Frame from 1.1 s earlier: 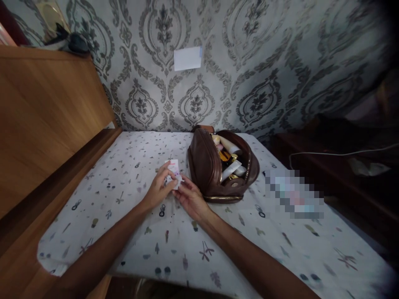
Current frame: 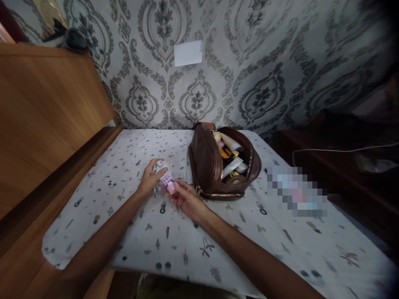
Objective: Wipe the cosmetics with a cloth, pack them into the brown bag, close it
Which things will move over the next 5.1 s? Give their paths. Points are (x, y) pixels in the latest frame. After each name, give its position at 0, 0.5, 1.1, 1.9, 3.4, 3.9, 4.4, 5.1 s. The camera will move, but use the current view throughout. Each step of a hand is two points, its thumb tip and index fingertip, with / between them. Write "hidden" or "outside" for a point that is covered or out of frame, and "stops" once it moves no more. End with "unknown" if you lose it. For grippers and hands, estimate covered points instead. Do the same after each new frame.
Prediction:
pink and white cosmetic tube: (168, 180) (168, 178) (169, 181) (195, 167) (229, 149) stops
white wiping cloth: (159, 169) (157, 173) (160, 171) (175, 183) hidden (156, 172) hidden hidden
left hand: (167, 168)/(164, 161) (160, 163)/(160, 163) (162, 162)/(162, 168) (172, 176)/(171, 177) unknown
right hand: (174, 183)/(172, 182) (173, 183)/(173, 176) (174, 181)/(171, 185) (178, 180)/(181, 170) (237, 143)/(227, 140) (262, 133)/(253, 133) (260, 124)/(238, 130) (245, 122)/(230, 126)

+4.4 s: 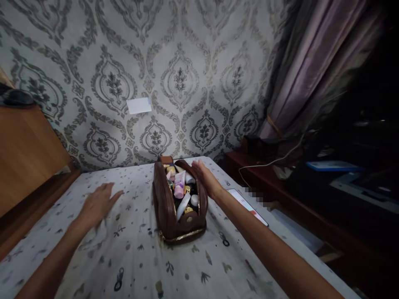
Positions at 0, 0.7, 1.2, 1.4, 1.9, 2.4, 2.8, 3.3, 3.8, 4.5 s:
left hand: (121, 191)/(116, 187) (162, 155)/(164, 162) (169, 148)/(168, 149) (170, 150)/(167, 143) (173, 149)/(173, 144) (170, 163)/(180, 161) (177, 180)/(185, 171) (178, 207)/(192, 194) (176, 209)/(191, 194) (176, 199)/(172, 178)
right hand: (197, 158)/(186, 163) (186, 159)/(179, 162) (186, 159)/(179, 163) (186, 159)/(180, 163) (185, 160)/(179, 162) (184, 170)/(178, 164) (186, 184)/(180, 174) (192, 192)/(188, 176) (201, 197)/(196, 181) (190, 201)/(192, 180)

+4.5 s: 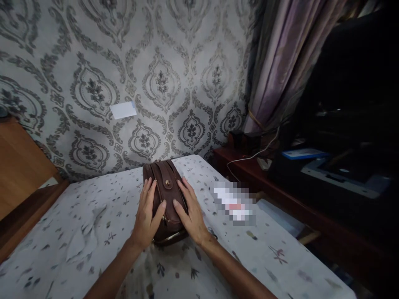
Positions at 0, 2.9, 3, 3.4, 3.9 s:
left hand: (162, 200)/(156, 180) (154, 155)/(151, 158) (153, 157)/(150, 160) (148, 156)/(149, 159) unknown
right hand: (174, 200)/(177, 180) (161, 220)/(163, 198) stops

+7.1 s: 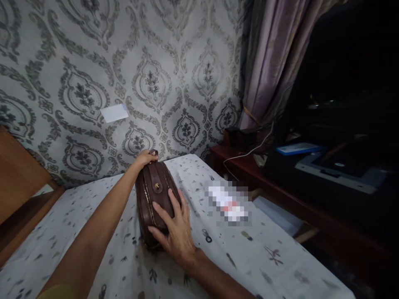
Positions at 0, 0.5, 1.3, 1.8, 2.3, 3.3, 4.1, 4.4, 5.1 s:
left hand: (160, 159)/(154, 157) (160, 158)/(154, 157) (151, 160)/(147, 161) unknown

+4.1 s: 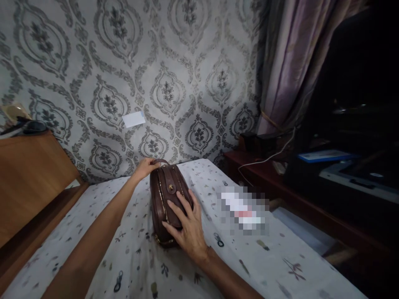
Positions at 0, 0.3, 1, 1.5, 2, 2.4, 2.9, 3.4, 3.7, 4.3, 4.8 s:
left hand: (161, 164)/(156, 168) (160, 168)/(152, 171) (157, 169)/(153, 173) (157, 172)/(155, 175) (165, 167)/(167, 163) (172, 163)/(169, 168) (173, 167)/(169, 171) (172, 169)/(168, 172) (162, 171)/(162, 169) (157, 175)/(158, 175) (156, 174)/(156, 177)
right hand: (166, 219)/(167, 202) (166, 219)/(167, 202) (166, 219)/(167, 203) (167, 219)/(165, 204) (167, 219)/(166, 206) (166, 220)/(165, 205) (166, 220)/(165, 206) (167, 222)/(168, 202) (168, 220)/(167, 202) (170, 219)/(163, 206) (170, 219)/(161, 210)

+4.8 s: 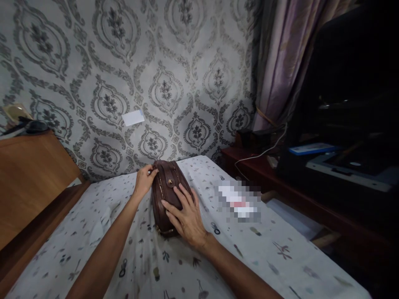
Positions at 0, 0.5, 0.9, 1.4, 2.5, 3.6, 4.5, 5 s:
left hand: (157, 169)/(157, 173) (158, 172)/(157, 175) (159, 175)/(158, 177) (175, 166)/(174, 168) (175, 168)/(172, 173) (159, 175)/(153, 182) (175, 176)/(176, 173) (174, 168)/(170, 175)
right hand: (171, 210)/(162, 202) (170, 211)/(162, 201) (170, 211)/(163, 201) (172, 213)/(172, 193) (167, 214)/(171, 193) (169, 213)/(171, 195) stops

